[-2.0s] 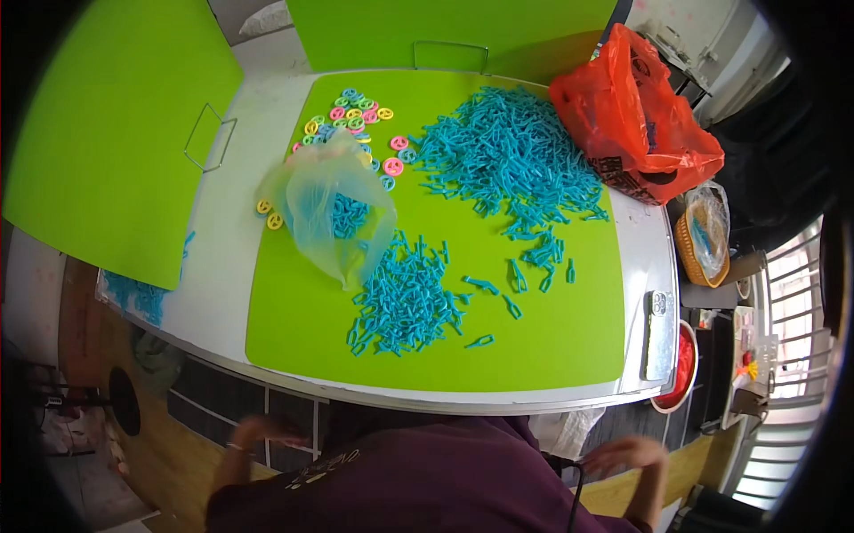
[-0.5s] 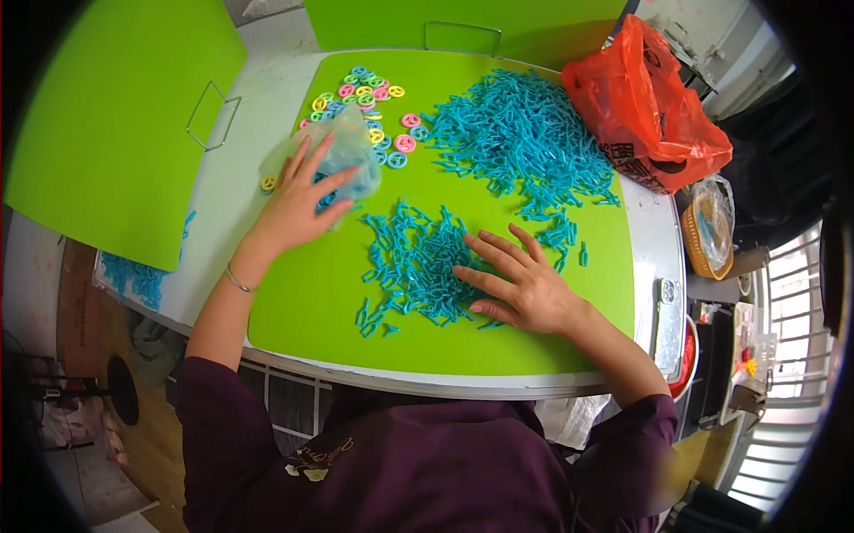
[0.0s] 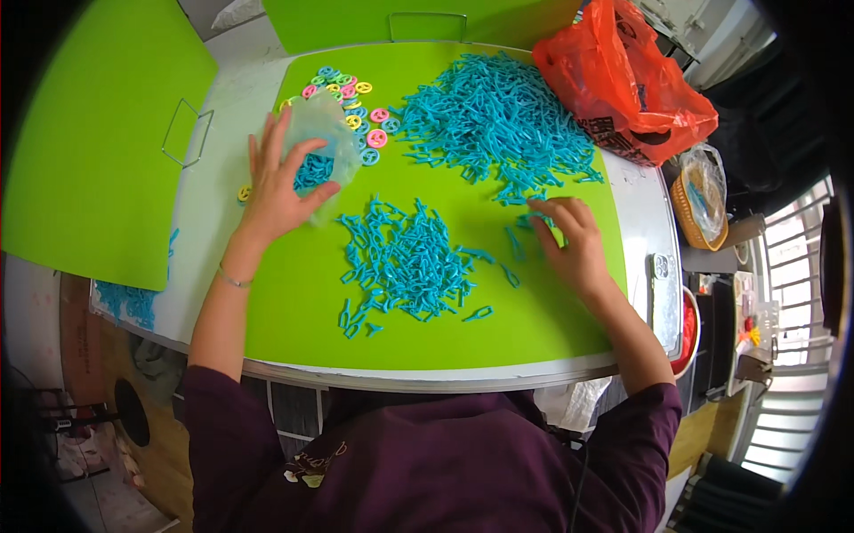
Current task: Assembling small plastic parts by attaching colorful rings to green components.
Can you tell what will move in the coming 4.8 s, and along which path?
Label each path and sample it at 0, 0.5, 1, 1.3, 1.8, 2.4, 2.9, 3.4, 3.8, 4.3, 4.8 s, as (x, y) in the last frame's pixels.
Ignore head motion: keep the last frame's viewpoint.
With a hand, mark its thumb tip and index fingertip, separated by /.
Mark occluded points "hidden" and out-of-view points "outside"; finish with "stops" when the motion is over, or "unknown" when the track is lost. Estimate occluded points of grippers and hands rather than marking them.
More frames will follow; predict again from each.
teal plastic toy frame: hidden hidden hidden (522, 220) (429, 218) (395, 210) (388, 204) (389, 202) (390, 202) (410, 218) (442, 253)
left hand: (331, 176)/(325, 147) outside outside outside (424, 219)/(433, 215) (386, 204)/(398, 200) (379, 201)/(389, 192) (383, 200)/(392, 190) (383, 200)/(392, 189) (403, 217)/(416, 207) (438, 249)/(451, 237)
right hand: (538, 223)/(531, 206) (550, 216)/(549, 203) (525, 247)/(535, 242) (535, 236)/(537, 233) (458, 236)/(450, 242) (472, 256)/(465, 237) (452, 291)/(435, 261) (442, 303)/(421, 278) (372, 331)/(363, 320) (425, 298)/(417, 288) (494, 243)/(488, 226)

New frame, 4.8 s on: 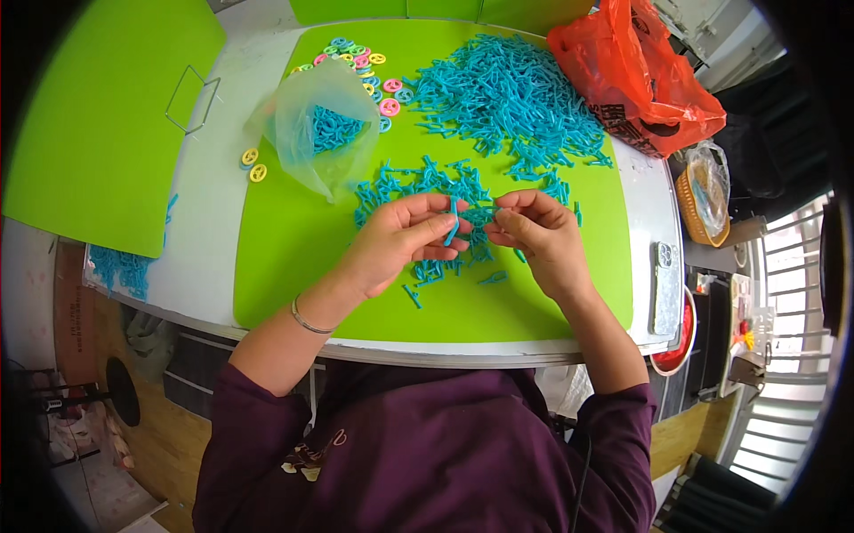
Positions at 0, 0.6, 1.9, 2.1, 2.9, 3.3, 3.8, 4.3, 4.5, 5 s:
teal plastic toy frame: (452, 221) (460, 231) (470, 237) (473, 238) (420, 199) (413, 205) (439, 227) (439, 231) (455, 235) (474, 245)
left hand: (449, 216)/(461, 206) (454, 230)/(470, 221) (459, 243)/(472, 230) (463, 252)/(477, 238) (432, 199)/(434, 200) (442, 213)/(442, 207) (459, 247)/(457, 227) (462, 249)/(452, 228) (464, 261)/(463, 246) (467, 256)/(461, 201)
right hand: (505, 214)/(499, 198) (505, 228)/(502, 215) (498, 252)/(499, 238) (497, 255)/(500, 238) (471, 161)/(463, 147) (477, 162)/(476, 157) (506, 225)/(493, 224) (512, 219)/(500, 210) (505, 226)/(492, 222) (500, 227)/(484, 228)

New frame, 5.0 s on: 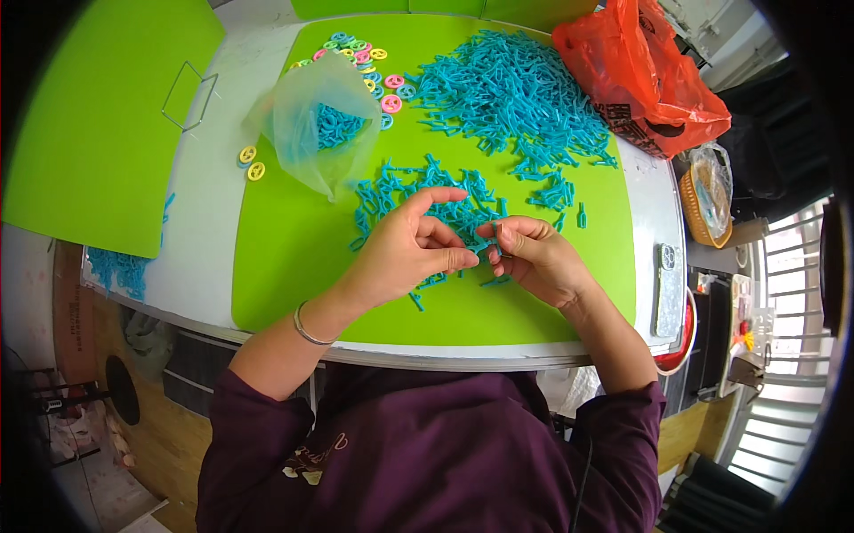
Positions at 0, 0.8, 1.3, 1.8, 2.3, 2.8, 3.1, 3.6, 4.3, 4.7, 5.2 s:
teal plastic toy frame: (479, 247) (478, 247) (478, 248) (475, 251) (477, 259) (476, 253) (478, 249) (471, 215) (453, 212) (457, 214) (461, 218)
small teal plastic handlebar piece: (498, 231) (495, 234) (490, 237) (484, 242) (484, 250) (484, 247) (484, 242) (475, 207) (458, 189) (457, 192) (457, 199)
small teal plastic fork piece: hidden hidden hidden hidden hidden hidden hidden hidden (520, 207) (493, 221) (480, 236)
left hand: (471, 258)/(465, 202) (469, 261)/(468, 201) (466, 252)/(466, 249) (465, 253)/(459, 256) (469, 264)/(459, 264) (465, 258)/(455, 259) (469, 264)/(460, 266) (471, 232)/(478, 224) (446, 206)/(462, 204) (445, 211)/(464, 207) (449, 215)/(461, 210)
right hand: (505, 229)/(489, 230) (501, 235)/(488, 234) (493, 239)/(481, 241) (487, 238)/(479, 243) (488, 244)/(482, 250) (488, 250)/(481, 253) (485, 246)/(479, 250) (511, 191)/(486, 196) (509, 207)/(502, 197) (507, 220)/(493, 209) (493, 241)/(483, 235)

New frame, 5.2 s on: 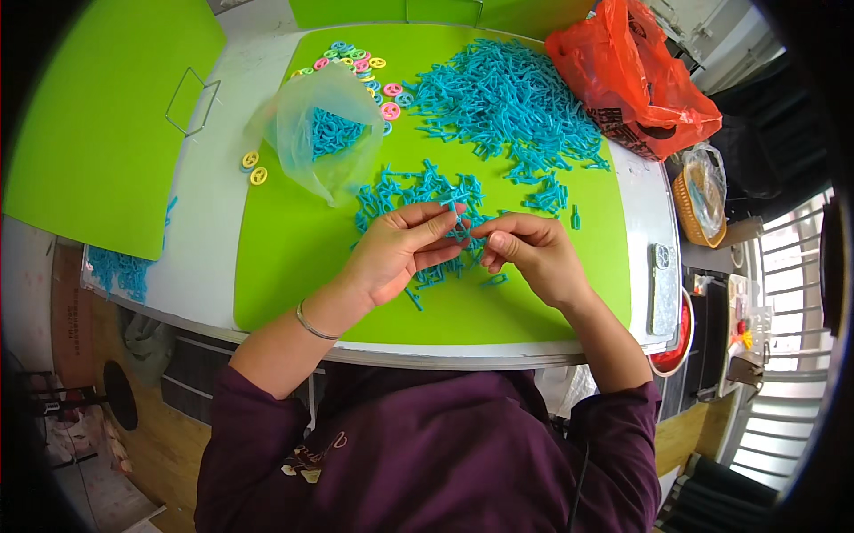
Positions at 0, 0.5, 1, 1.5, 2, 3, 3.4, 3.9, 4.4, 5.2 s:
teal plastic toy frame: (458, 220) (465, 223) (468, 230) (468, 232) (470, 230) (447, 216) (456, 225) (464, 246) (464, 247) (451, 222)
small teal plastic handlebar piece: (454, 201) (462, 207) (472, 221) (474, 223) (476, 223) hidden hidden hidden hidden (448, 207)
left hand: (446, 217)/(457, 213) (453, 220)/(466, 215) (455, 230)/(461, 223) (455, 234)/(457, 227) (457, 236)/(457, 228) (455, 226)/(467, 233) (460, 238)/(469, 248) (453, 236)/(474, 250) (455, 238)/(468, 251) (438, 221)/(455, 236)
right hand: (489, 242)/(479, 236) (489, 230)/(482, 227) (485, 234)/(477, 232) (485, 238)/(475, 236) (483, 240)/(474, 237) (547, 186)/(540, 174) (546, 189)/(545, 177) (538, 187)/(541, 173) (538, 185)/(542, 172) (515, 207)/(516, 188)

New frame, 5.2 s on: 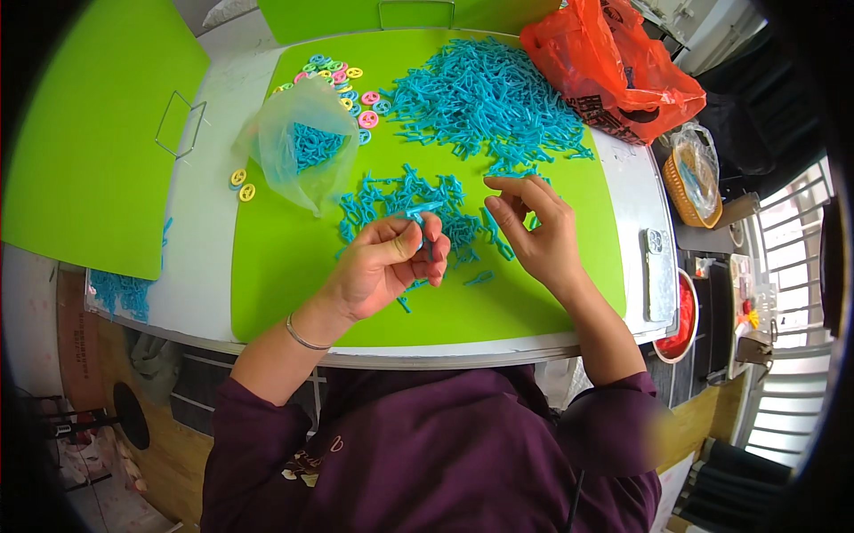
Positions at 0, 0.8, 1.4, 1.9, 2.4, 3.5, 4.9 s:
teal plastic toy frame: (424, 224) (266, 229) (246, 238) stops
teal plastic toy frame: hidden hidden (523, 188) (458, 210) (424, 204) (463, 239) (428, 205)
left hand: (415, 224)/(433, 237) (264, 244)/(260, 222) (438, 260)/(440, 228) (458, 216)/(468, 210) (423, 200)/(439, 195) (461, 244)/(478, 239) (440, 218)/(448, 219)
right hand: (495, 203)/(494, 185) (525, 179)/(526, 167) (521, 190)/(523, 182) (475, 223)/(472, 208) (513, 175)/(512, 166) (496, 234)/(487, 220) (486, 195)/(482, 197)

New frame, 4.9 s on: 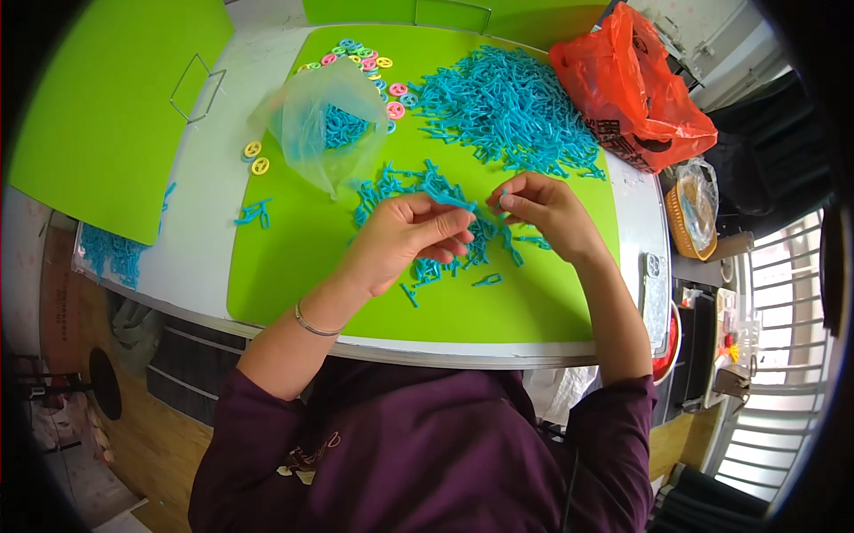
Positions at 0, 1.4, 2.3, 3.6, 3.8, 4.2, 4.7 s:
teal plastic toy frame: (451, 201) (482, 245) (417, 168) (457, 195) (458, 195) (463, 206) (436, 188)
left hand: (462, 216)/(468, 218) (471, 254)/(468, 254) (405, 164)/(418, 167) (445, 200)/(458, 198) (446, 202)/(459, 199) (448, 208)/(453, 201) (466, 220)/(461, 202)
right hand: (504, 200)/(500, 201) (493, 239)/(491, 236) (484, 200)/(486, 191) (486, 203)/(472, 201) (486, 204)/(472, 202) (476, 213)/(467, 213) (469, 219)/(453, 208)

